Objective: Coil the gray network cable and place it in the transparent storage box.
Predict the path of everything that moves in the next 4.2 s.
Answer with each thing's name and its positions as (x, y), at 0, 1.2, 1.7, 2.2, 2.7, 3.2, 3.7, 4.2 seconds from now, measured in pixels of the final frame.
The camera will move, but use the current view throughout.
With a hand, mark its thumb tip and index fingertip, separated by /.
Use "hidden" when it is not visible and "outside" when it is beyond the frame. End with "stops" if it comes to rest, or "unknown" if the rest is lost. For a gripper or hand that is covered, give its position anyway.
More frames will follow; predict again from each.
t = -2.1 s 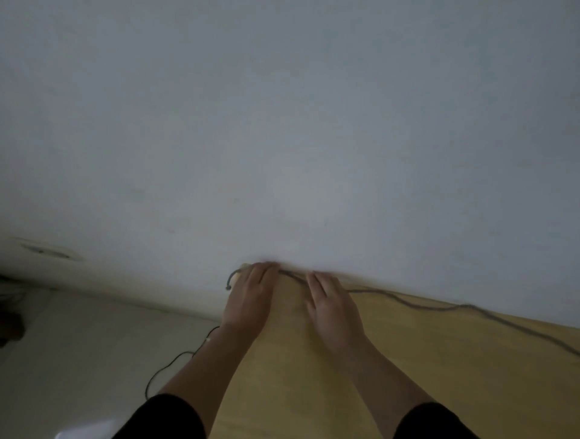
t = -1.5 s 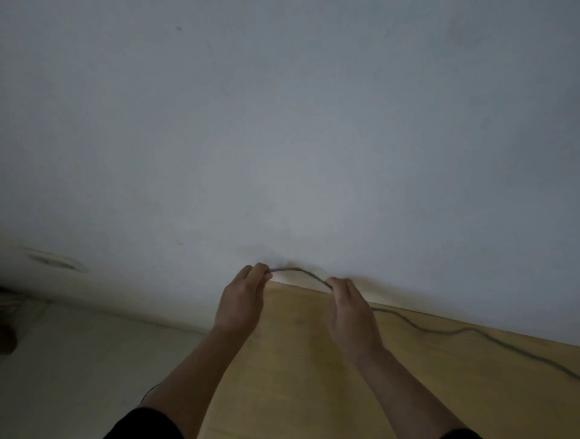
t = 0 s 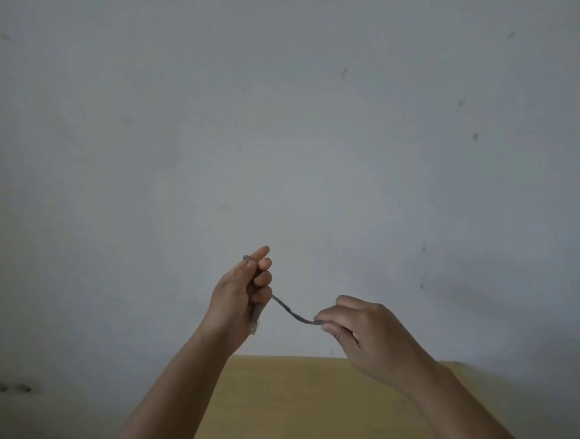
gray network cable: (290, 310) (274, 301) (279, 285) (320, 314) (324, 298) (321, 299) (267, 251) (306, 304)
left hand: (255, 262)/(271, 249) (259, 255)/(279, 268) (253, 247)/(271, 241) (321, 296)/(336, 324) (307, 276)/(324, 304) (304, 280)/(323, 300) (238, 235)/(256, 223) (305, 299)/(321, 317)
right hand: (322, 318)/(311, 318) (284, 329)/(291, 335) (295, 328)/(306, 342) (323, 301)/(334, 292) (324, 276)/(302, 271) (322, 291)/(306, 281) (296, 316)/(289, 310) (304, 288)/(314, 288)

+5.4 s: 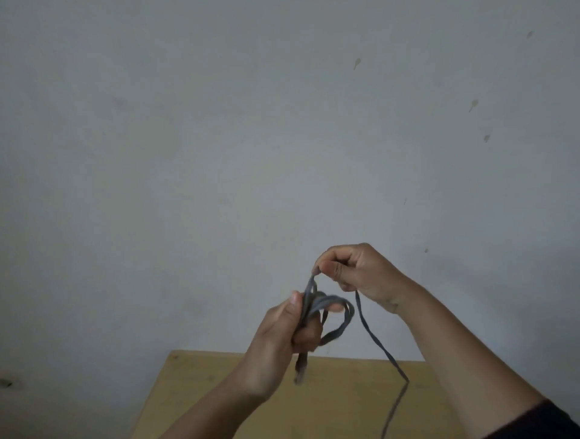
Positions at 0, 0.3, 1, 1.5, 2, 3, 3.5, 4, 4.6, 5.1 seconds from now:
gray network cable: (323, 312) (274, 255) (276, 284) (299, 293) (269, 285) (283, 300) (292, 299) (293, 306) (285, 296) (274, 286)
left hand: (297, 289)/(339, 312) (247, 234)/(288, 232) (279, 271)/(290, 294) (260, 261)/(306, 294) (274, 278)/(281, 297) (264, 272)/(284, 274) (266, 269)/(294, 274) (273, 277)/(297, 283) (265, 271)/(286, 278) (267, 279)/(281, 286)
right hand: (315, 261)/(310, 271) (295, 297)/(282, 306) (290, 326)/(304, 333) (312, 259)/(303, 271) (285, 314)/(286, 319) (323, 272)/(303, 266) (335, 252)/(325, 251) (335, 259)/(323, 259) (312, 281)/(295, 271) (260, 316)/(256, 313)

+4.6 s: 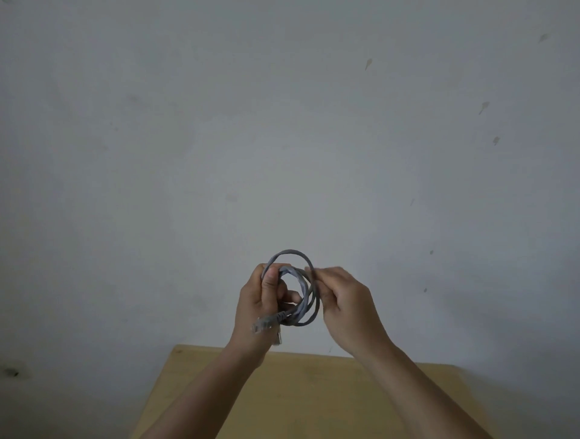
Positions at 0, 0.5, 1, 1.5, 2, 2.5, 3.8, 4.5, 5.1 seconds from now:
gray network cable: (293, 292) (283, 282) (279, 305) (281, 288) (305, 296) (304, 299) (300, 302) (307, 315) outside
left hand: (274, 267)/(294, 275) (276, 275)/(289, 283) (254, 272)/(278, 281) (250, 256)/(269, 260) (279, 263)/(297, 271) (279, 268)/(297, 276) (272, 274)/(292, 284) (278, 291)/(294, 297) outside/(313, 433)
right hand: (319, 278)/(303, 268) (269, 311)/(266, 308) (350, 253)/(328, 255) (316, 279)/(306, 283) (320, 268)/(320, 288) (323, 276)/(312, 291) (319, 267)/(316, 269) (302, 305)/(312, 278) outside/(340, 433)

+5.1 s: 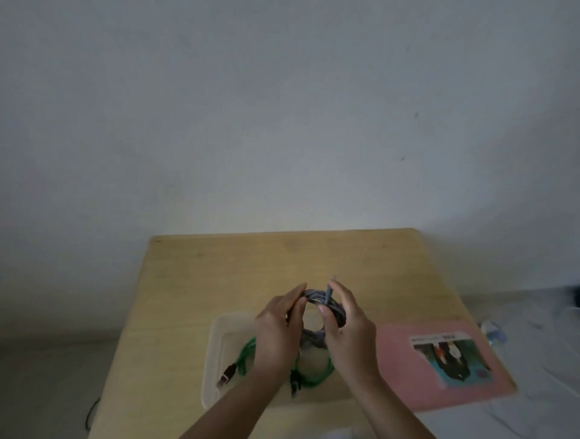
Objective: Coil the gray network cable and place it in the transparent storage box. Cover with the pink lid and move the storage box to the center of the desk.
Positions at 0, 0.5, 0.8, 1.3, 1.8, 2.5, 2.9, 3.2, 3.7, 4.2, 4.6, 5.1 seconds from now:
gray network cable: (319, 310) (310, 358) (310, 360) (314, 360) (313, 362) (313, 358) (313, 358) (313, 358) (313, 358) hidden hidden hidden
pink lid with sticker: (440, 364) (440, 364) (440, 364) (440, 364) (440, 364) (440, 364) (431, 362) (433, 363) (464, 383) (400, 363) (301, 362) (287, 355)
left hand: (302, 298)/(304, 281) (301, 345)/(304, 331) (302, 348)/(304, 339) (310, 354)/(314, 347) (307, 350)/(310, 348) (391, 353)/(392, 338) (386, 384)/(377, 359) (389, 381)/(377, 359) (419, 387)/(406, 366) (347, 374)/(333, 353) (235, 370)/(222, 351) (223, 361)/(215, 343)
right hand: (320, 304)/(328, 277) (320, 356)/(323, 336) (324, 356)/(318, 335) (325, 369)/(327, 347) (326, 366)/(323, 343) (421, 355)/(420, 338) (475, 370)/(480, 353) (474, 373)/(483, 352) (501, 386)/(513, 368) (439, 365)/(453, 341) (344, 368)/(361, 345) (333, 361)/(350, 342)

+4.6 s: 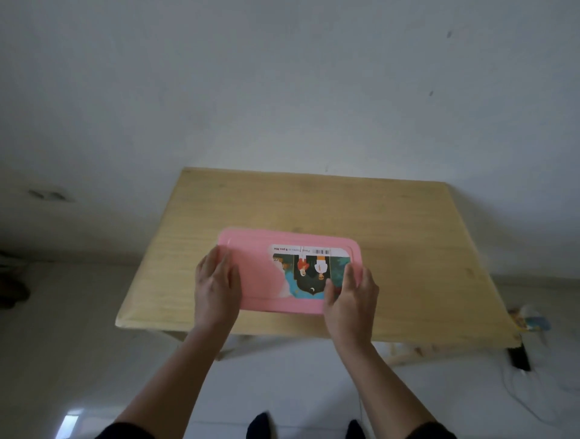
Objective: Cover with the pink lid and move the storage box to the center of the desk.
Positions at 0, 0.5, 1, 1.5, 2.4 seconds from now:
pink lid with sticker: (289, 271) (279, 265) (278, 265) (289, 203) (291, 171)
transparent storage box: (276, 271) (276, 271) (278, 281) (290, 220) (291, 186)
left hand: (231, 266)/(223, 251) (223, 260)/(219, 247) (221, 258)/(224, 246) (238, 202)/(239, 195) (244, 167)/(246, 159)
right hand: (330, 283)/(350, 268) (321, 277)/(341, 264) (325, 276)/(340, 258) (331, 209)/(341, 195) (329, 179)/(335, 164)

